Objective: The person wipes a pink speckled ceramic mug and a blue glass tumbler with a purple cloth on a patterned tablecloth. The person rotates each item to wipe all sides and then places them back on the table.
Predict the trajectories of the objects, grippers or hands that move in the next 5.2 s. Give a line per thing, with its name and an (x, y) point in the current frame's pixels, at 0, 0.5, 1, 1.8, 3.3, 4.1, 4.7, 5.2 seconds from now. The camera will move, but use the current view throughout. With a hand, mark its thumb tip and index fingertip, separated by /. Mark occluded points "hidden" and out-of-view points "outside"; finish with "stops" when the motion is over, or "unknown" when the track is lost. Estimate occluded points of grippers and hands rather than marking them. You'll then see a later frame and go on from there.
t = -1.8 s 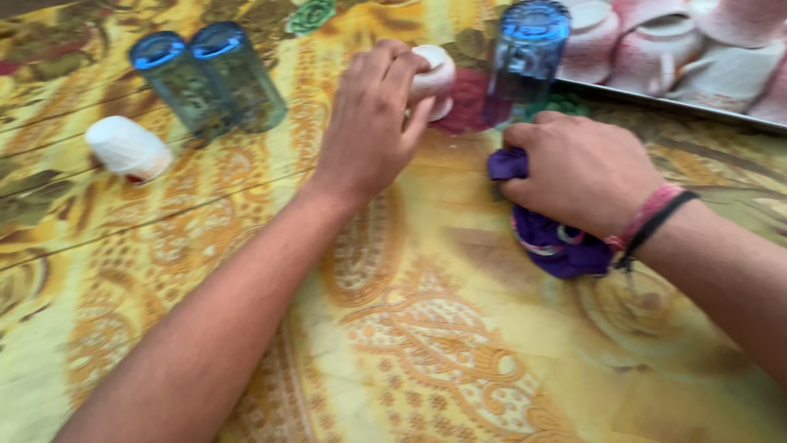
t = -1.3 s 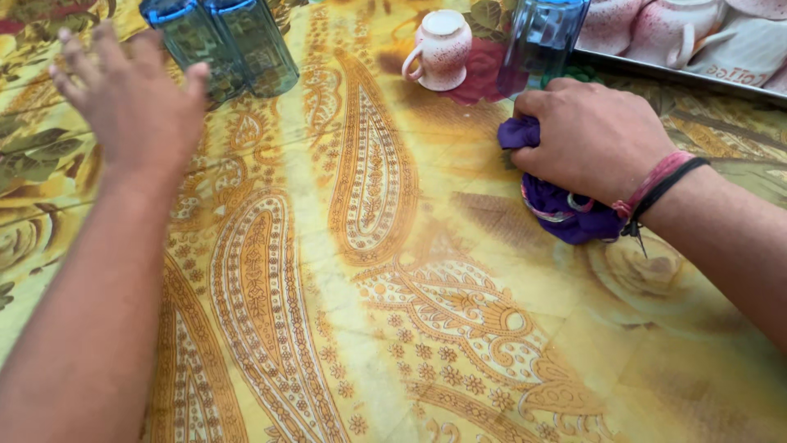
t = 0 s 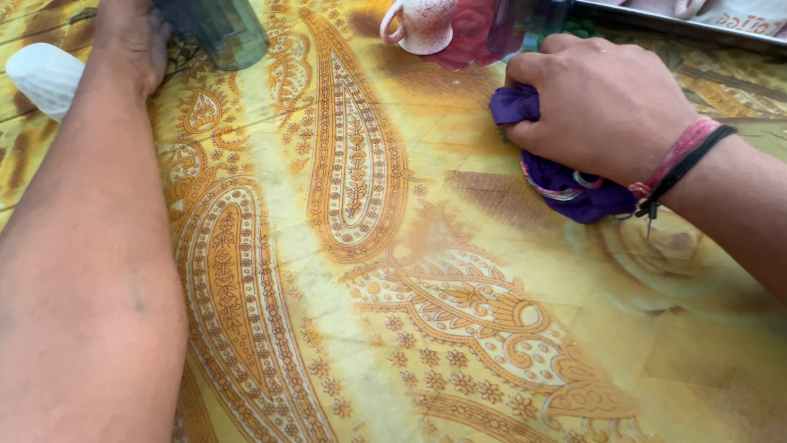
pink speckled ceramic mug: (423, 25) (423, 25) (423, 25) (446, 14) (510, 204) (532, 150) (525, 150) (469, 111)
purple cloth: (566, 182) (565, 183) (558, 186) (557, 199) (618, 207) (611, 183) (585, 151) (535, 181)
blue glass tumbler: hidden hidden (250, 71) (287, 95) (312, 98) stops
blue glass tumbler: hidden hidden (315, 46) (352, 54) (376, 43) stops
right hand: (516, 122)/(518, 87) (516, 124)/(519, 90) (505, 132)/(509, 92) (509, 142)/(509, 105) (588, 194)/(479, 154) (551, 143)/(537, 105) (556, 119)/(537, 76) (518, 133)/(520, 114)

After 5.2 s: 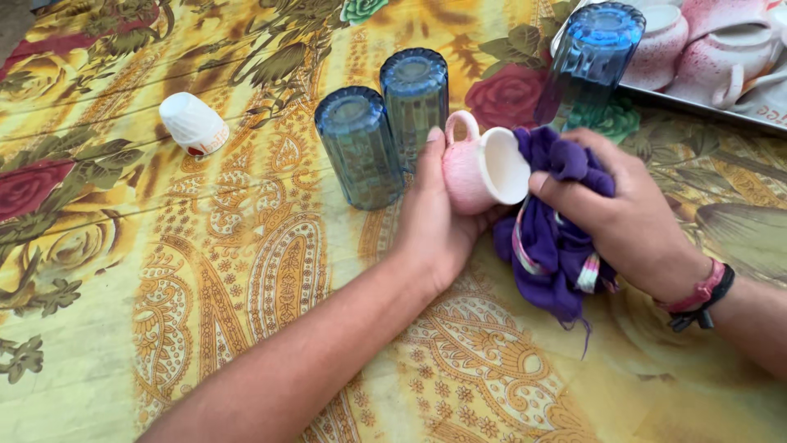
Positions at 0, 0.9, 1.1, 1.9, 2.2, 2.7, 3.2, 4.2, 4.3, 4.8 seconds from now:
pink speckled ceramic mug: (483, 169) (487, 178) (497, 170) (507, 216) (488, 191) (488, 219) (491, 162) (495, 204) (501, 204) (498, 213)
purple cloth: (553, 228) (510, 250) (518, 245) (603, 230) (586, 205) (531, 210) (522, 220) (542, 188) (546, 186) (547, 204)
left hand: (431, 131)/(478, 130) (468, 121)/(490, 139) (479, 122)/(485, 142) (528, 167)/(547, 154) (487, 132)/(485, 163) (476, 129)/(499, 147) (469, 131)/(495, 155) (486, 129)/(497, 136) (489, 131)/(497, 125) (503, 137)/(509, 156)
right hand: (539, 183)/(546, 164) (520, 251)/(495, 201) (522, 250)/(484, 197) (571, 207)/(561, 191) (560, 212)/(550, 162) (515, 196)/(507, 148) (493, 226)/(504, 184) (509, 169)/(516, 140) (514, 163)/(519, 122) (520, 183)/(523, 152)

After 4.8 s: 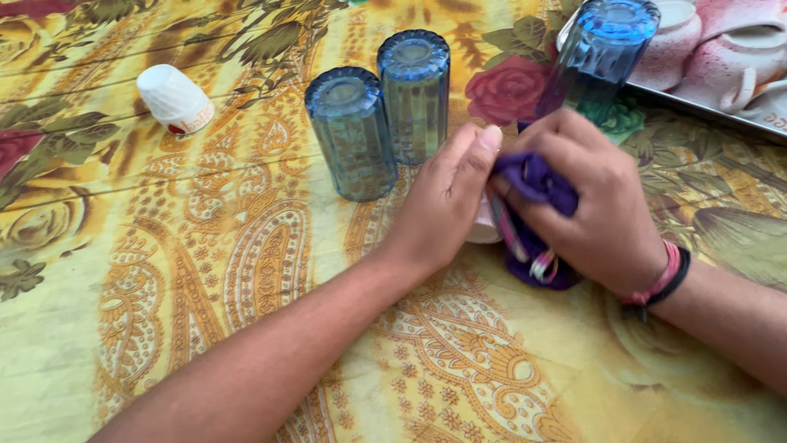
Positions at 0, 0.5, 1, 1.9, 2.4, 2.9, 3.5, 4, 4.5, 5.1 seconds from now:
pink speckled ceramic mug: (484, 219) (493, 210) (487, 208) (489, 177) (475, 158) (479, 174) (504, 186) (541, 208) (530, 191) (520, 186)
purple cloth: (535, 212) (540, 194) (544, 210) (538, 185) (565, 143) (554, 176) (563, 167) (599, 151) (607, 173) (612, 203)
left hand: (492, 140)/(498, 160) (507, 161)/(511, 141) (492, 160)/(507, 138) (481, 138)/(503, 134) (437, 146)/(473, 132) (448, 136)/(489, 134) (513, 169)/(478, 170) (537, 224)/(517, 174) (551, 241)/(557, 131) (551, 228)/(529, 128)
right hand: (508, 189)/(512, 157) (519, 173)/(519, 140) (517, 187)/(514, 158) (525, 194)/(512, 142) (517, 232)/(494, 210) (522, 178)/(520, 148) (544, 157)/(539, 121) (587, 150)/(594, 122) (597, 161)/(586, 134) (598, 157)/(580, 135)

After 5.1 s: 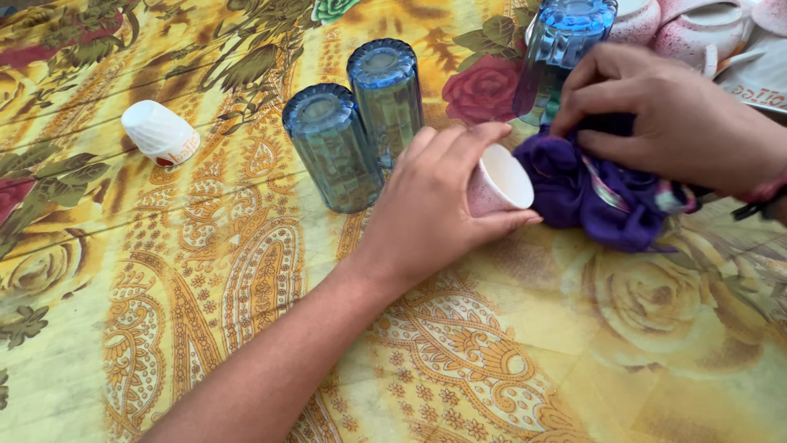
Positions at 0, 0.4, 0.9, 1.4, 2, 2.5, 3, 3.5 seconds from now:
pink speckled ceramic mug: (499, 182) (505, 174) (485, 167) (450, 199) (447, 182) (434, 200) (460, 189) (471, 170)
purple cloth: (596, 191) (579, 198) (581, 115) (509, 203) (514, 161) (501, 199) (513, 217) (522, 211)
left hand: (534, 221)/(502, 124) (537, 218)/(489, 122) (525, 194)/(485, 121) (432, 120)/(454, 150) (413, 126)/(437, 150) (429, 120)/(452, 162) (428, 125)/(447, 155) (457, 112)/(476, 118)
right hand: (579, 146)/(558, 125) (565, 236)/(540, 175) (578, 125)/(561, 74) (527, 256)/(492, 213) (513, 193)/(503, 147) (505, 258)/(460, 218) (490, 245)/(456, 210) (506, 220)/(488, 192)

